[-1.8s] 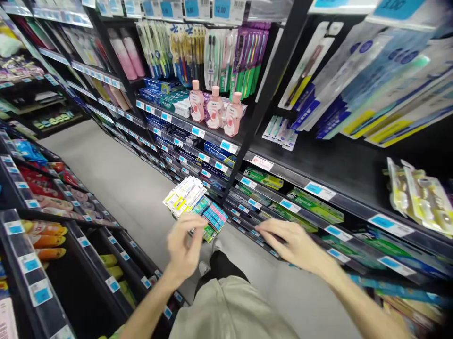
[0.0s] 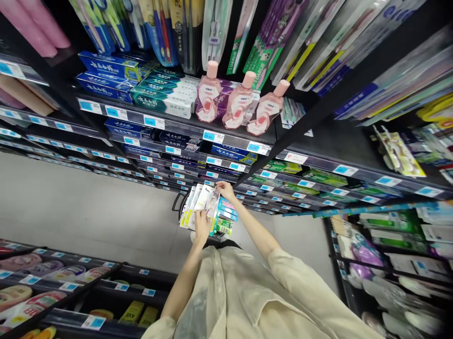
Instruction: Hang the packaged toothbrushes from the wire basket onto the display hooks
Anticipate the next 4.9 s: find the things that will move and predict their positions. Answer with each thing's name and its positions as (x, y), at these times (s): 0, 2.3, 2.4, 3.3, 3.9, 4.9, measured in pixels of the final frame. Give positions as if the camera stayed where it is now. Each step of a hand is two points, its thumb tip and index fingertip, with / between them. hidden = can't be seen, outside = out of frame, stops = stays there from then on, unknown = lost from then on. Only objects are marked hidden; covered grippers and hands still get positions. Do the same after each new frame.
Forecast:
pink toothbrush in white and yellow pack: (212, 202) hidden (360, 208) (392, 200) (396, 199) (415, 196)

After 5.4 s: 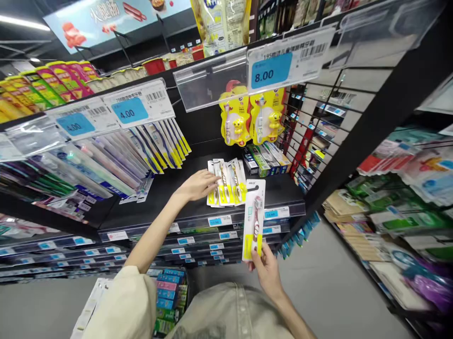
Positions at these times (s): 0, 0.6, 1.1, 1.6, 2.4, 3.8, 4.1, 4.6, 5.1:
pink toothbrush in white and yellow pack: (254, 219) (213, 170) (184, 167) (186, 155) (186, 149) (190, 120) stops
gold toothbrush in white and yellow pack: hidden hidden hidden hidden hidden (231, 182) (231, 182) (223, 177) (209, 172)
left hand: (218, 185)/(221, 180) (157, 140)/(145, 117) (135, 125)/(136, 104) (181, 140)/(165, 115) (199, 161)/(165, 121) (202, 129)/(187, 110) (208, 156)/(209, 144) (218, 180)/(219, 174) unknown
right hand: (252, 250)/(251, 251) (219, 213)/(219, 211) (195, 201)/(198, 204) (192, 181)/(197, 188) (209, 191)/(205, 194) (243, 211)/(244, 210) (223, 197)/(233, 187) (226, 194)/(231, 184) (226, 209)/(234, 191)

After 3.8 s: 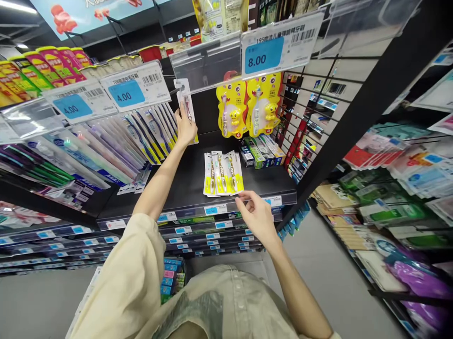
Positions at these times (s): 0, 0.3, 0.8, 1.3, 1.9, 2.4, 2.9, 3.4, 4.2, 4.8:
gold toothbrush in white and yellow pack: (226, 173) (226, 173) (218, 168) (205, 159) (197, 159) (193, 145) (190, 124) (190, 113) (186, 107) (186, 107)
gold toothbrush in white and yellow pack: (236, 172) (236, 172) (236, 172) (236, 172) (236, 172) (236, 172) (236, 172) (236, 172) (235, 168) (244, 159)
left hand: (198, 120)/(183, 100) (204, 146)/(205, 134) (214, 171)/(215, 165) unknown
right hand: (237, 198)/(238, 198) (218, 186)/(228, 177) (221, 184)/(226, 174) (220, 195)/(228, 178) (203, 189)/(207, 169) (197, 178)/(200, 159) (217, 204)/(216, 193) (240, 201)/(237, 200) (237, 181)/(241, 179) (252, 172)/(250, 173)

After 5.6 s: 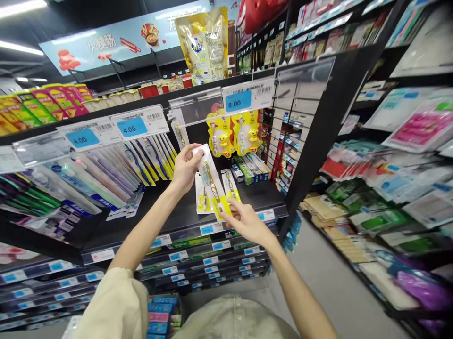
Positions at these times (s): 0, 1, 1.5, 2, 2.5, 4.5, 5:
gold toothbrush in white and yellow pack: (212, 184) (208, 161) (203, 156) (204, 159) hidden (199, 135) (199, 135)
toothbrush in white and yellow pack with barcode back: (202, 196) (202, 196) (202, 196) (202, 196) (202, 196) (200, 185) outside
left hand: (205, 150)/(200, 147) (197, 117)/(187, 110) (197, 114)/(185, 106) (216, 153)/(200, 119) unknown
right hand: (221, 213)/(219, 206) (220, 202)/(218, 189) (213, 200)/(212, 189) (212, 197)/(212, 187) (228, 217)/(228, 210) unknown

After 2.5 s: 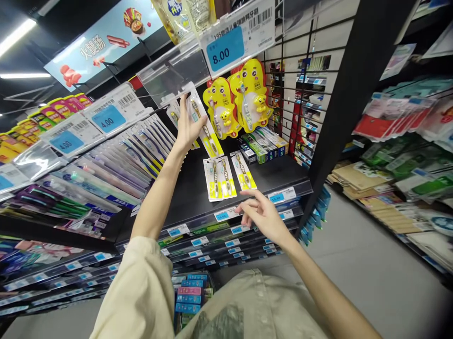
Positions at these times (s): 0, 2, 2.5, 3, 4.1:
toothbrush in white and yellow pack with barcode back: (214, 180) (206, 174) (183, 312) outside outside

